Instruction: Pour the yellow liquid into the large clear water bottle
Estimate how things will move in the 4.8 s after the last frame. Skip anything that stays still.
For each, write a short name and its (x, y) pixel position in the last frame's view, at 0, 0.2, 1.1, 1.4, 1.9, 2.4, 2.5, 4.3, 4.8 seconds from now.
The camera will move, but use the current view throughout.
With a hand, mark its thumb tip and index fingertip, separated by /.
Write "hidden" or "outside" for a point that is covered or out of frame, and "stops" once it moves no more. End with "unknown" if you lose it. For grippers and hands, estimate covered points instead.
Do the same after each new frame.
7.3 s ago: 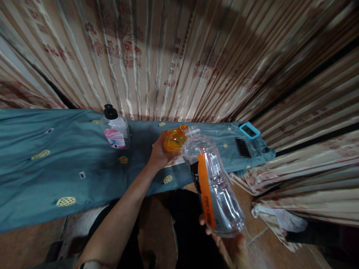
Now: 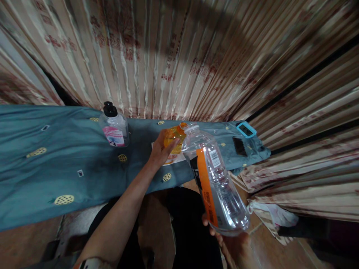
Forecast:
right hand: (248, 236)/(218, 207) (248, 236)/(220, 208) (248, 236)/(220, 208) (249, 237)/(220, 208) (250, 238)/(220, 209) (248, 238)/(219, 209) (248, 238)/(220, 207) (243, 238)/(221, 210) (238, 236)/(218, 206)

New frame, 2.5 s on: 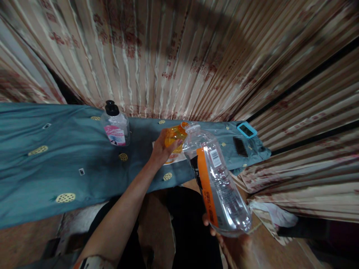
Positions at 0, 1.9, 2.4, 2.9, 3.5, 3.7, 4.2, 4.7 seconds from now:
right hand: (249, 237)/(221, 207) (243, 237)/(221, 209) (238, 236)/(218, 206) (240, 237)/(218, 207) (241, 238)/(220, 207) (242, 237)/(219, 207) (243, 236)/(218, 210) (244, 238)/(217, 209)

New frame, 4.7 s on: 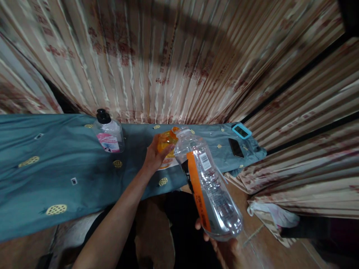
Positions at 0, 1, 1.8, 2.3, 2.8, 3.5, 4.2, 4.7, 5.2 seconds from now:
right hand: (235, 242)/(210, 213) (233, 241)/(209, 211) (233, 239)/(209, 211) (232, 239)/(208, 212) (233, 242)/(210, 213) (232, 248)/(214, 214) (229, 240)/(211, 213) stops

